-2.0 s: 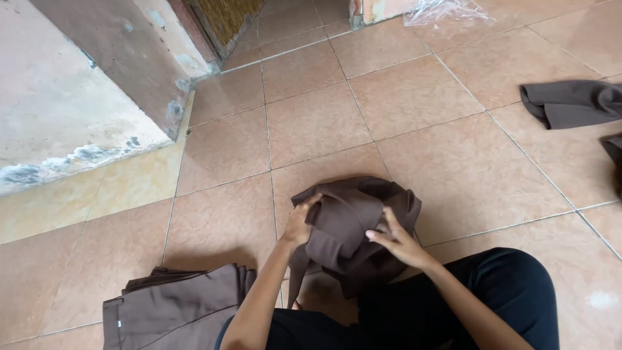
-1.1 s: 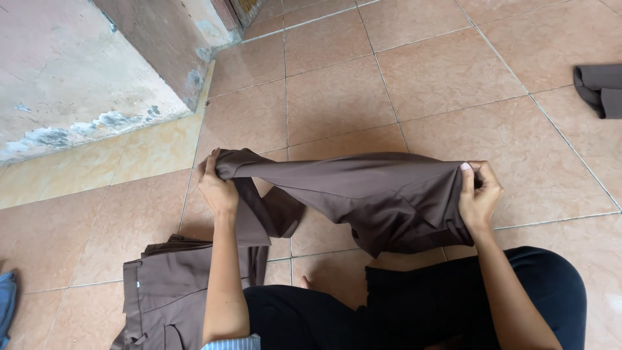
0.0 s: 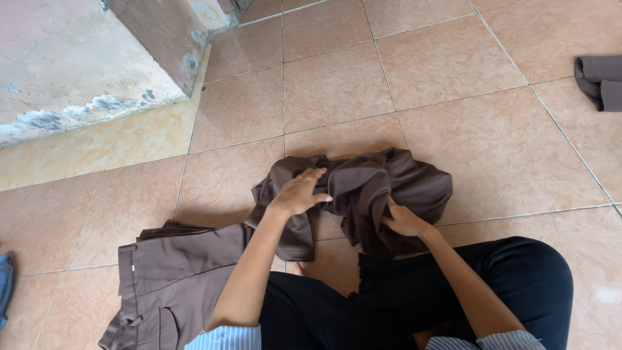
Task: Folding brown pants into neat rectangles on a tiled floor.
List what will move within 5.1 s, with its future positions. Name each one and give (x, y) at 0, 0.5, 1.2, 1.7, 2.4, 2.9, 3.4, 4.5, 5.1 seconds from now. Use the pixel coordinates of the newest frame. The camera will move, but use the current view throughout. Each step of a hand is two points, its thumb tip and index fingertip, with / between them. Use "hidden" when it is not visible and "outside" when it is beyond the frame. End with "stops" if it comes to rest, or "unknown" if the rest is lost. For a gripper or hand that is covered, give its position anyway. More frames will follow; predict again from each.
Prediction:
brown pants: (367, 194) (354, 202) (363, 203) (352, 206) (356, 225) (345, 212) (361, 220) (357, 216) (361, 206)
left hand: (328, 199)/(323, 171) (332, 187)/(342, 174) (355, 231)/(346, 161) (308, 170)/(325, 153) (355, 208)/(363, 159) (340, 185)/(334, 154) (365, 186)/(368, 165) (340, 182)/(353, 168) (354, 167)/(363, 153)
right hand: (376, 219)/(385, 194) (388, 222)/(374, 179) (431, 163)/(419, 172) (412, 187)/(406, 176) (396, 194)/(391, 178) (398, 183)/(405, 192) (369, 217)/(371, 179) (381, 206)/(373, 180) (419, 190)/(421, 155)

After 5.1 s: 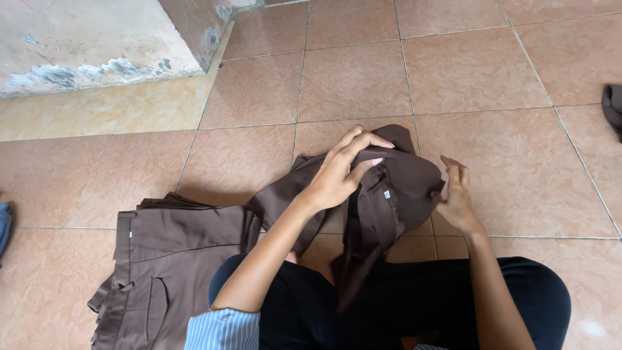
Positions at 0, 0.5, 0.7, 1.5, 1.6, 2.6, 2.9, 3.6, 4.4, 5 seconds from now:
brown pants: (374, 199) (379, 177) (390, 189) (401, 198) (409, 202) (395, 215) (395, 212) (344, 185) (299, 177) (410, 172)
left hand: (377, 159)/(389, 145) (286, 121)/(290, 103) (329, 135)/(335, 120) (388, 183)/(396, 169) (406, 194)/(416, 182) (399, 195)/(395, 159) (391, 170)/(391, 182) (287, 110)/(293, 96) (159, 99)/(149, 84) (238, 125)/(231, 111)
right hand: (433, 192)/(441, 157) (495, 186)/(498, 191) (454, 173)/(471, 158) (390, 202)/(386, 188) (389, 203)/(383, 189) (392, 194)/(407, 169) (407, 178)/(411, 179) (409, 234)/(419, 210) (424, 211)/(420, 196) (586, 172)/(577, 150)

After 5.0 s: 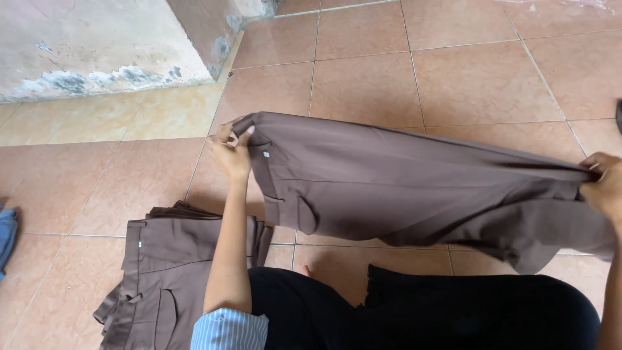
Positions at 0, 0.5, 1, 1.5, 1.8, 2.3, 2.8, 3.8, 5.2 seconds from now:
brown pants: (418, 185) (458, 149) (430, 195) (423, 196) (422, 196) (427, 188) (406, 178) (397, 168) (453, 210)
left hand: (251, 134)/(245, 120) (283, 178)/(289, 168) (293, 204)/(288, 197) (329, 228)/(333, 219) (321, 229)/(326, 217) (319, 193)/(315, 185) (370, 221)/(369, 183) (285, 128)/(288, 115) (341, 209)/(335, 189)
right hand: (589, 189)/(580, 167) (603, 177)/(615, 174) (455, 239)/(461, 231) (457, 247)/(452, 238) (439, 246)/(443, 226) (446, 234)/(446, 224) (425, 198)/(424, 191) (533, 189)/(529, 178) (604, 264)/(621, 251)

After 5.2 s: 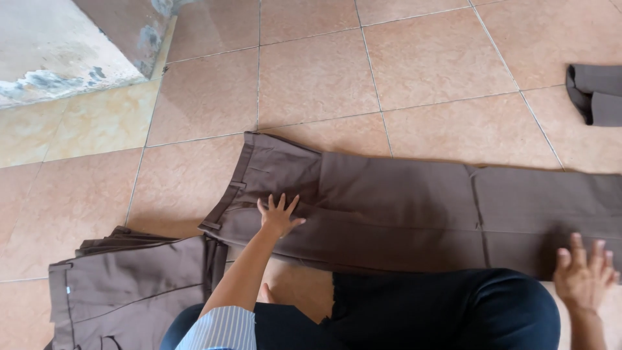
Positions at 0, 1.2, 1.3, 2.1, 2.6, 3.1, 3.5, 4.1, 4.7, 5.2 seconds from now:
brown pants: (418, 209) (401, 183) (400, 183) (399, 185) (417, 188) (423, 191) (424, 190) (421, 189) (412, 191) (405, 184)
left hand: (304, 219)/(296, 197) (302, 215)/(279, 205) (303, 213)/(280, 204) (244, 221)/(234, 240) (345, 208)/(336, 182) (332, 179)/(316, 177) (362, 185)/(352, 187) (317, 173)/(308, 175) (255, 176)/(236, 179) (345, 223)/(330, 205)
right hand: (563, 251)/(579, 236) (412, 228)/(407, 206) (427, 230)/(412, 203) (359, 262)/(351, 240) (360, 205)/(373, 192) (373, 198)/(372, 189) (381, 194)/(379, 191) (388, 193)/(385, 187) (343, 221)/(333, 214) (356, 229)/(349, 211)

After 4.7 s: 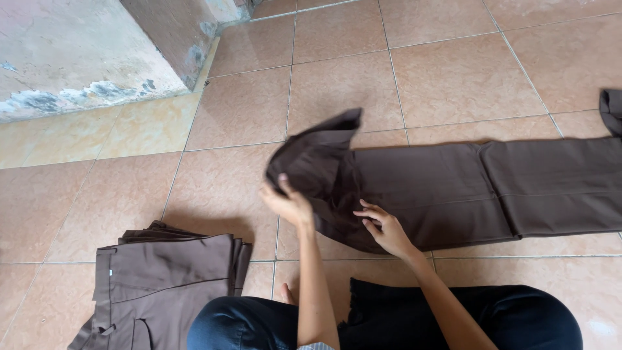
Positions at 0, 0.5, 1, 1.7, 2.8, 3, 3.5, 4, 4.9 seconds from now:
brown pants: (432, 194) (426, 191) (426, 191) (426, 191) (431, 202) (429, 198) (399, 187) (359, 190) (361, 194)
left hand: (284, 173)/(266, 175) (365, 226)/(351, 208) (360, 220)/(336, 206) (359, 222)/(333, 207) (357, 224)/(332, 209) (356, 224)/(332, 209) (359, 221)/(336, 209) (360, 219)/(338, 206) (353, 219)/(334, 203)
right hand: (364, 220)/(354, 213) (376, 232)/(369, 214) (407, 216)/(421, 204) (518, 214)/(528, 193) outside outside (525, 138)/(528, 99) (390, 204)/(368, 197) (475, 189)/(479, 191)

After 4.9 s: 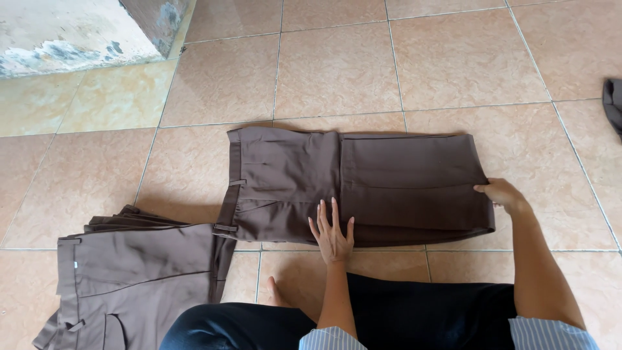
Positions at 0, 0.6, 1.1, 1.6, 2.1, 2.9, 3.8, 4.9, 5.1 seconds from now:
brown pants: (358, 187) (387, 188) (423, 189) (416, 189) (413, 193) (466, 189) (431, 201) (396, 206) (353, 195)
left hand: (352, 218)/(332, 200) (356, 217)/(333, 198) (357, 215)/(341, 198) (350, 218)/(342, 205) (347, 216)/(327, 200) (347, 216)/(329, 200) (358, 221)/(345, 202) (354, 188)/(353, 187) (314, 161)/(313, 164)

